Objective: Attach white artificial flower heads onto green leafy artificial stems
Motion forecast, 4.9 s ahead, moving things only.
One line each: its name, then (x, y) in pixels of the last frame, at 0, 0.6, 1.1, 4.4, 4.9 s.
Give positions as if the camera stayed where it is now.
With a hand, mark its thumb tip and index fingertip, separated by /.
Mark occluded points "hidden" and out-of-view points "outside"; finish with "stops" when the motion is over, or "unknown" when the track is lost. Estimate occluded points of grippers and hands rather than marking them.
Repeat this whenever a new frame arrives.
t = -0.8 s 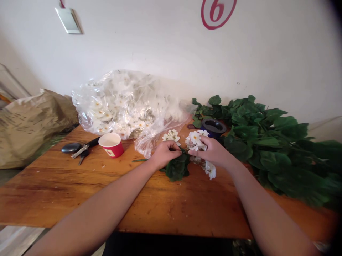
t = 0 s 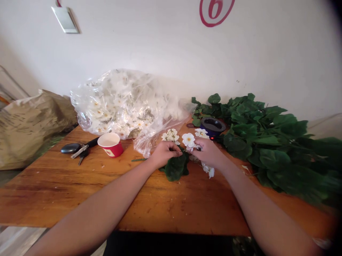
leafy stem with white flowers: (186, 156) (186, 150) (167, 124) hidden hidden
green leafy stem: hidden hidden hidden outside (189, 173)
left hand: (183, 154)/(181, 154) (182, 145)/(178, 145) (165, 127)/(160, 128) (168, 135)/(172, 136) (184, 151)/(180, 155)
right hand: (189, 149)/(197, 152) (203, 136)/(203, 129) (217, 139)/(212, 142) (327, 207)/(332, 208) (183, 168)/(177, 161)

